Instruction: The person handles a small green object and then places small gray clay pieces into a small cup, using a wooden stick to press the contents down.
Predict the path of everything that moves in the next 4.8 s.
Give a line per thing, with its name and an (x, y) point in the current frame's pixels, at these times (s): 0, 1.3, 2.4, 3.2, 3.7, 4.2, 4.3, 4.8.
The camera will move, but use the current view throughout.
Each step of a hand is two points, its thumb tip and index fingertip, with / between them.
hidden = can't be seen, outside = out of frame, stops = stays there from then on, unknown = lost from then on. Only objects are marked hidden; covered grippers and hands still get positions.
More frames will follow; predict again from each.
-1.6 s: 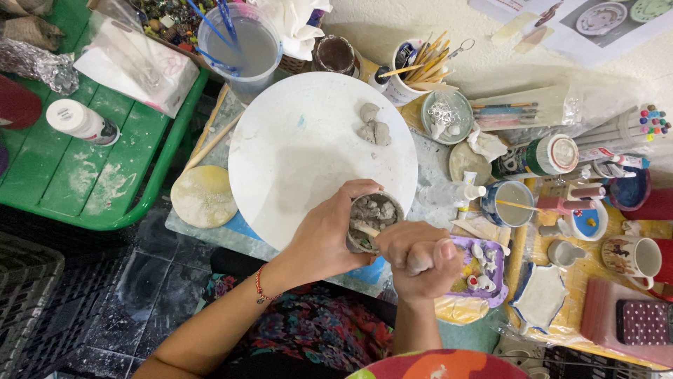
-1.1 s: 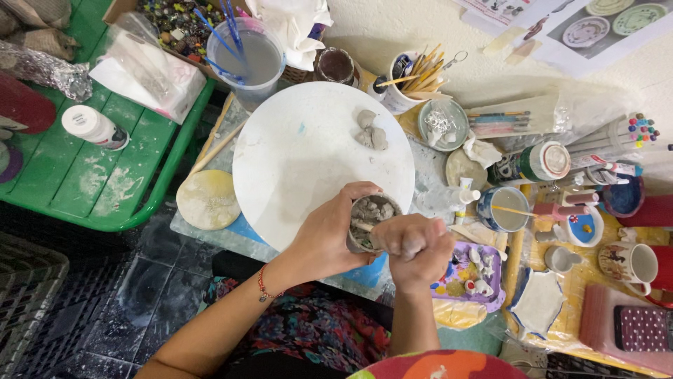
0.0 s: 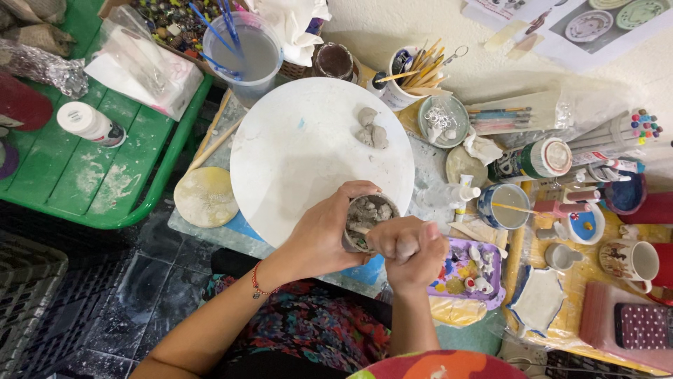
wooden mixing stick: (361, 230) (362, 227) (380, 238) (398, 245) (371, 240) (380, 242) (384, 243) (382, 237)
right hand: (441, 229)/(417, 258) (448, 238)/(418, 266) (485, 237)/(438, 273) (527, 269)/(465, 292) (449, 233)/(423, 264) (475, 235)/(443, 273) (481, 231)/(448, 273) (463, 225)/(436, 262)

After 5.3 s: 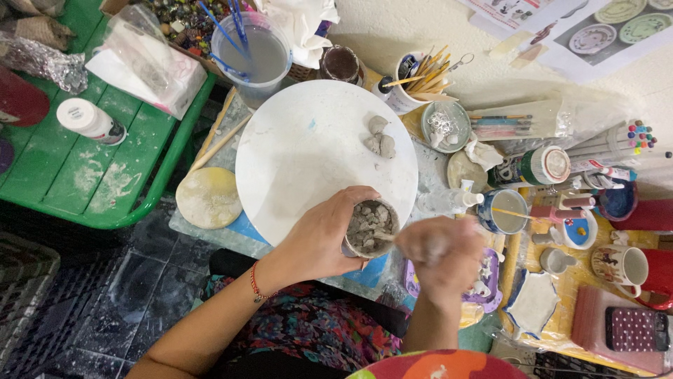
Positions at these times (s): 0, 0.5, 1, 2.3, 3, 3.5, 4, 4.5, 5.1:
wooden mixing stick: (386, 237) (370, 232) (379, 239) (375, 241) (368, 236) (391, 241) (379, 235) (380, 244) (370, 244)
right hand: (482, 227)/(444, 260) (473, 237)/(430, 268) (496, 241)/(446, 272) (478, 268)/(426, 287) (441, 255)/(404, 279) (511, 290)/(450, 298) (464, 249)/(426, 271) (500, 296)/(440, 297) (461, 288)/(421, 292)

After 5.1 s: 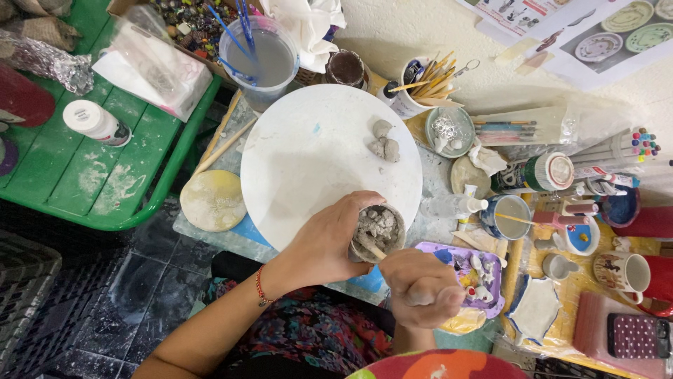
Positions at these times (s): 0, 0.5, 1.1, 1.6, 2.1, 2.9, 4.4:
wooden mixing stick: (373, 248) (379, 243) (375, 243) (375, 241) (391, 243) (400, 252) (391, 245)
right hand: (463, 293)/(423, 297) (479, 283)/(431, 293) (450, 284)/(421, 289) (465, 251)/(425, 274) (490, 250)/(446, 283) (511, 293)/(457, 306) (484, 290)/(435, 294)

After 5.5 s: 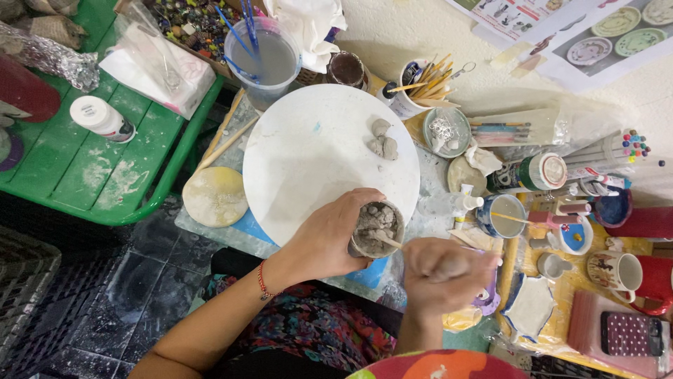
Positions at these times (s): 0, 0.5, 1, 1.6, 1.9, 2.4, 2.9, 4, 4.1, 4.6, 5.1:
wooden mixing stick: (388, 240) (373, 236) (393, 249) (409, 245) (406, 236) (401, 222) (390, 213) (380, 248) (388, 251) (395, 226) (394, 225)
right hand: (502, 263)/(447, 283) (435, 258)/(406, 278) (499, 257)/(451, 287) (540, 291)/(473, 302) (497, 281)/(444, 291) (497, 232)/(456, 259) (452, 170)/(429, 211) (412, 325)/(397, 317) (451, 307)/(414, 311) (474, 261)/(432, 273) (449, 207)/(430, 243)

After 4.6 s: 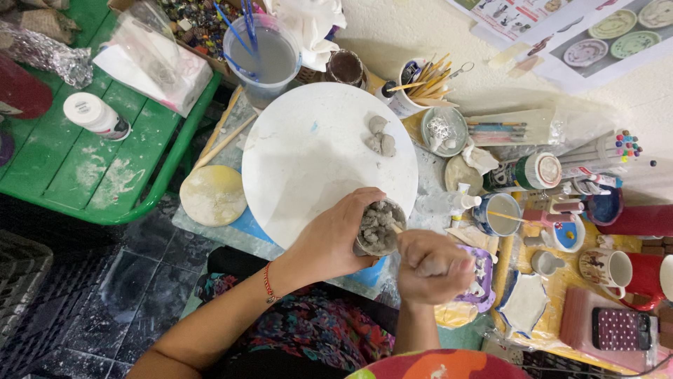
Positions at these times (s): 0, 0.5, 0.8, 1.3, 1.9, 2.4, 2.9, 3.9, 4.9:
wooden mixing stick: (395, 228) (394, 227) (393, 226) (388, 244) (401, 224) (404, 235) (395, 232) (393, 248) (400, 249)
right hand: (474, 264)/(432, 275) (449, 210)/(430, 245) (465, 257)/(432, 277) (464, 263)/(430, 291) (459, 247)/(455, 253) (472, 255)/(460, 268) (435, 255)/(435, 264) (427, 303)/(414, 303) (439, 305)/(427, 306)

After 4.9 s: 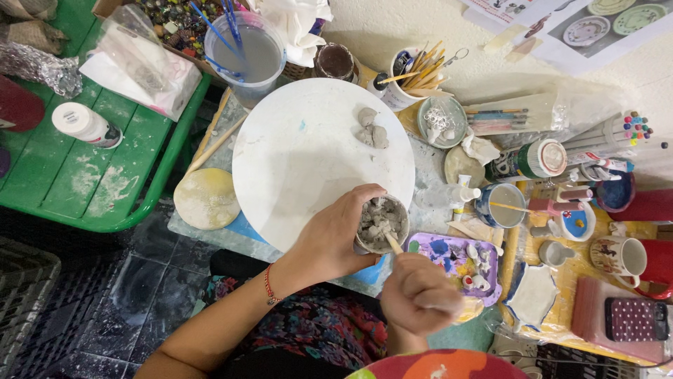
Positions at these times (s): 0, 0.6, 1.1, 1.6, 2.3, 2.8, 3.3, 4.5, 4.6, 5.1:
wooden mixing stick: (394, 243) (411, 235) (414, 237) (403, 225) (395, 253) (400, 248) (401, 262) (389, 233) (387, 230) (378, 236)
right hand: (434, 299)/(423, 300) (492, 260)/(477, 275) (493, 290)/(465, 290) (482, 244)/(467, 256) (474, 289)/(450, 299) (477, 268)/(460, 284) (488, 298)/(460, 309) (448, 202)/(446, 219) (441, 198)/(437, 215) (424, 228)/(416, 244)

